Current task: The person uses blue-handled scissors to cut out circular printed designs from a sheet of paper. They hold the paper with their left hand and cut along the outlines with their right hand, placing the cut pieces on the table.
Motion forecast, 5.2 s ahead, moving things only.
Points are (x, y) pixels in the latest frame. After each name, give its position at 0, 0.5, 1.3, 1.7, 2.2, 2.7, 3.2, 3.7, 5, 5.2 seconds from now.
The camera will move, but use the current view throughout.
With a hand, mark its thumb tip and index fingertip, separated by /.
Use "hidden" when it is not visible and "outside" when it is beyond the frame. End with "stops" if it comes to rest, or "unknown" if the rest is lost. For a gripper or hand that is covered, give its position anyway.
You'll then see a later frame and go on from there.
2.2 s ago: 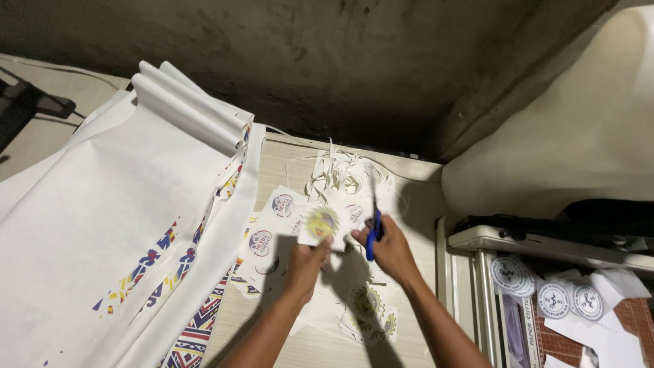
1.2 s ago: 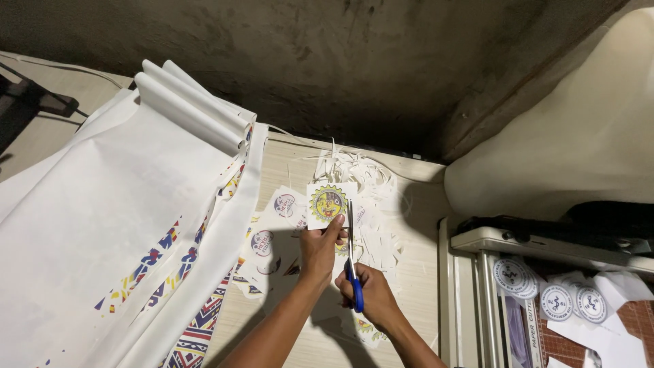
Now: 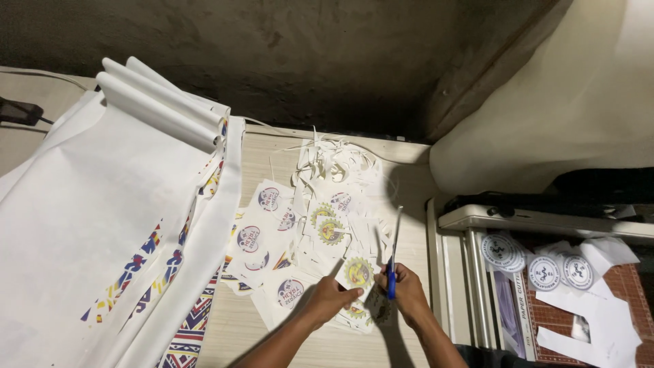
blue-handled scissors: (391, 266) (380, 276) (375, 281) (371, 282) (338, 271) (333, 255) (343, 254) (372, 268) (360, 278) (360, 278)
yellow sun print paper piece: (357, 274) (357, 293) (357, 293) (357, 293) hidden hidden hidden hidden hidden hidden
yellow sun print paper piece: (330, 231) (330, 231) (330, 228) (323, 224) (303, 200) (301, 197) (313, 197) (353, 219) (349, 276) (349, 276)
left hand: (360, 292)/(350, 272) (325, 239)/(324, 215) (321, 230)/(325, 218) (321, 230)/(319, 215) (307, 205)/(301, 198) (305, 202)/(299, 198) (317, 201)/(313, 196) (354, 224)/(349, 209) (317, 234)/(302, 217) (313, 231)/(303, 214)
right hand: (377, 275)/(380, 273) (367, 294)/(374, 293) (366, 297)/(370, 295) (358, 297)/(364, 295) (323, 284)/(328, 285) (318, 271)/(323, 269) (328, 266)/(334, 271) (355, 273)/(359, 279) (345, 290)/(353, 295) (346, 290)/(355, 296)

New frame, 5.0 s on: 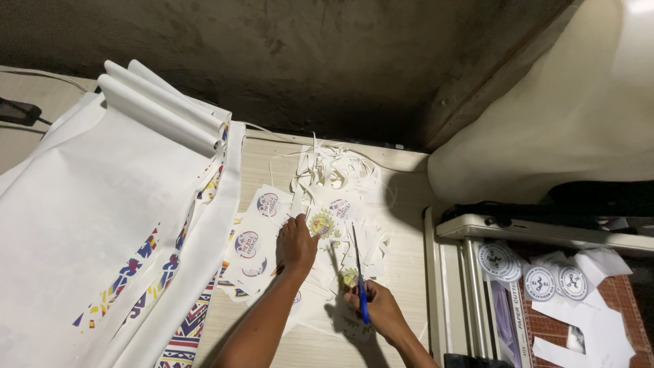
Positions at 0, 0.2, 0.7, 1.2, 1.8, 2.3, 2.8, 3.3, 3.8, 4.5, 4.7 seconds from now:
blue-handled scissors: (361, 283) (361, 282) (374, 235) (354, 262) (345, 270) (353, 270) (376, 280) (388, 280) (375, 287) (354, 294) (344, 293)
yellow sun print paper piece: (322, 224) (322, 225) (337, 234) (301, 214) (316, 208) (329, 210) (364, 235) (353, 285) stops
yellow sun print paper piece: hidden hidden hidden hidden hidden hidden (329, 238) (329, 238) (330, 237) (319, 214) (322, 215)
left hand: (318, 238)/(303, 221) (314, 235)/(304, 218) (333, 251)/(333, 246) (314, 226)/(308, 224) (329, 219)/(327, 216) (339, 218)/(336, 216) (367, 245)/(365, 244) (354, 294)/(339, 271) (328, 249)/(324, 219) (323, 220)/(317, 215) (326, 218)/(322, 217)
right hand: (345, 295)/(354, 300) (346, 295)/(356, 301) (355, 242)/(362, 237) (337, 272)/(341, 273) (328, 283)/(332, 284) (336, 282)/(342, 287) (362, 285)/(364, 290) (373, 284)/(374, 291) (358, 297)/(364, 302) (339, 306)/(343, 309) (327, 306)/(332, 307)

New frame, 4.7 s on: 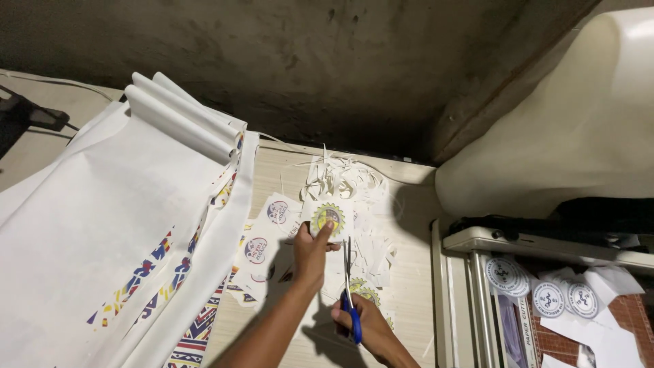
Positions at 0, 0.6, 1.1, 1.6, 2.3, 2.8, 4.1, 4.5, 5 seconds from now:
blue-handled scissors: (348, 298) (352, 283) (364, 283) (378, 287) (370, 271) (366, 284) (380, 250) (352, 294) (356, 287)
yellow sun print paper piece: (328, 220) (333, 223) (348, 229) (354, 243) (354, 296) (354, 296) (354, 296) hidden hidden
left hand: (332, 223)/(328, 222) (336, 224)/(334, 225) (349, 232)/(346, 227) (358, 246)/(349, 241) (333, 256)/(317, 239) (329, 246)/(315, 225) (342, 255)/(338, 253) (335, 232)/(335, 232) (340, 231)/(341, 230)
right hand: (331, 310)/(336, 312) (338, 294)/(341, 298) (346, 290)/(349, 295) (362, 291)/(363, 297) (355, 281)/(365, 287) (350, 296)/(361, 301) (360, 261)/(367, 258) (335, 312)/(340, 307) (340, 298)/(345, 304)

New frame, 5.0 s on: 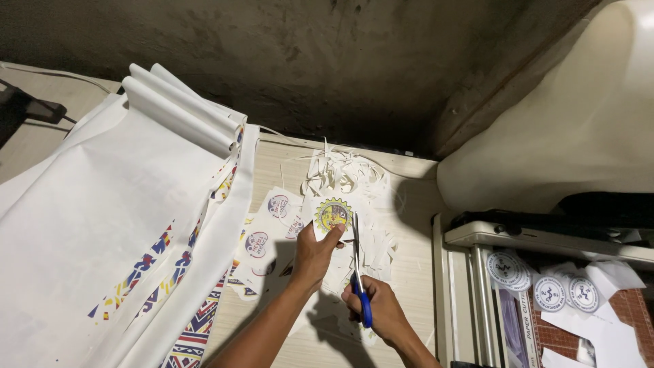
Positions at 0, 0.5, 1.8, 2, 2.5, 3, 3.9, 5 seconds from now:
blue-handled scissors: (358, 281) (370, 278) (378, 291) (377, 294) (362, 304) (353, 279) (358, 261) (401, 281)
yellow sun print paper piece: (333, 217) (351, 224) (357, 290) (357, 290) (357, 290) hidden hidden hidden
yellow sun print paper piece: hidden hidden (339, 235) (340, 234) (324, 218) (332, 223) (335, 206) (356, 286)
left hand: (343, 225)/(343, 224) (359, 235)/(358, 233) (336, 248)/(333, 218) (335, 245)/(334, 218) (322, 220)/(317, 215) (330, 226)/(331, 219) (332, 208)/(332, 204) (364, 295)/(354, 276)
right hand: (342, 292)/(347, 297) (353, 287)/(357, 293) (362, 301)/(366, 305) (361, 304)/(365, 309) (348, 317)/(355, 322) (337, 293)/(341, 296) (342, 270)/(348, 276) (387, 285)/(391, 294)

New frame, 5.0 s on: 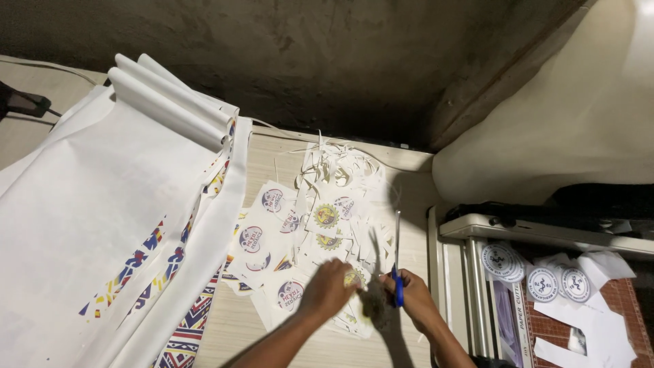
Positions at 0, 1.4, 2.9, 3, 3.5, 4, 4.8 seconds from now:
blue-handled scissors: (396, 273) (370, 232) (356, 275) (356, 274) (367, 273) (373, 280) (380, 289)
yellow sun print paper piece: (326, 216) (334, 249) (334, 213) (334, 218) (349, 228) (357, 238) (357, 248)
left hand: (359, 287)/(349, 268) (338, 255)/(336, 251) (337, 219)/(326, 203) (340, 224)/(326, 206) (353, 235)/(348, 218) (361, 244)/(355, 225) (361, 253)/(348, 239)
right hand: (382, 276)/(386, 286) (353, 245)/(363, 243) (342, 289)/(346, 293) (341, 287)/(347, 292) (352, 285)/(354, 288) (360, 290)/(361, 295) (370, 295)/(366, 298)

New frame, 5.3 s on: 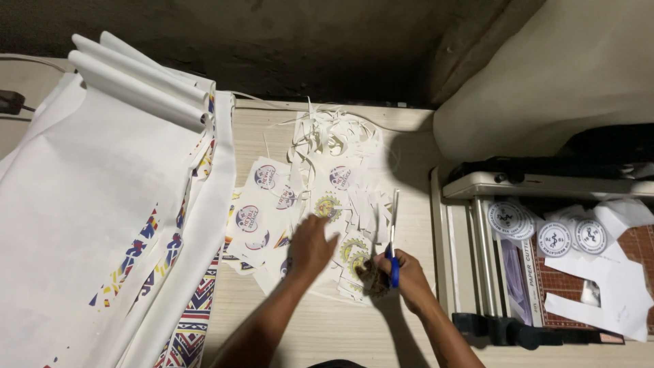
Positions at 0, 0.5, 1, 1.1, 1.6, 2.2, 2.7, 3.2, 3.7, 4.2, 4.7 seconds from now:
blue-handled scissors: (391, 252) (361, 250) (366, 252) (365, 252) (362, 255) (360, 260) (366, 258) (366, 318) outside outside (383, 344)
yellow sun print paper piece: (328, 209) (328, 209) (319, 202) (317, 203) (314, 200) (305, 198) (329, 253) (309, 284) (360, 311) (374, 324) (353, 282)
left hand: (340, 238)/(327, 219) (330, 216)/(326, 190) (316, 204)/(311, 196) (314, 204)/(308, 195) (309, 196)/(308, 198) (296, 196)/(296, 192) (316, 254)/(319, 251) (326, 297)/(325, 281) (376, 323)/(364, 297) (389, 333)/(382, 315) (369, 294)/(365, 281)
right hand: (377, 258)/(378, 265) (347, 262)/(354, 266) (351, 263)/(359, 268) (350, 265)/(359, 269) (347, 270)/(356, 273) (345, 270)/(351, 276) (345, 267)/(354, 270) (343, 338)/(352, 331) outside outside (365, 365)/(368, 367)

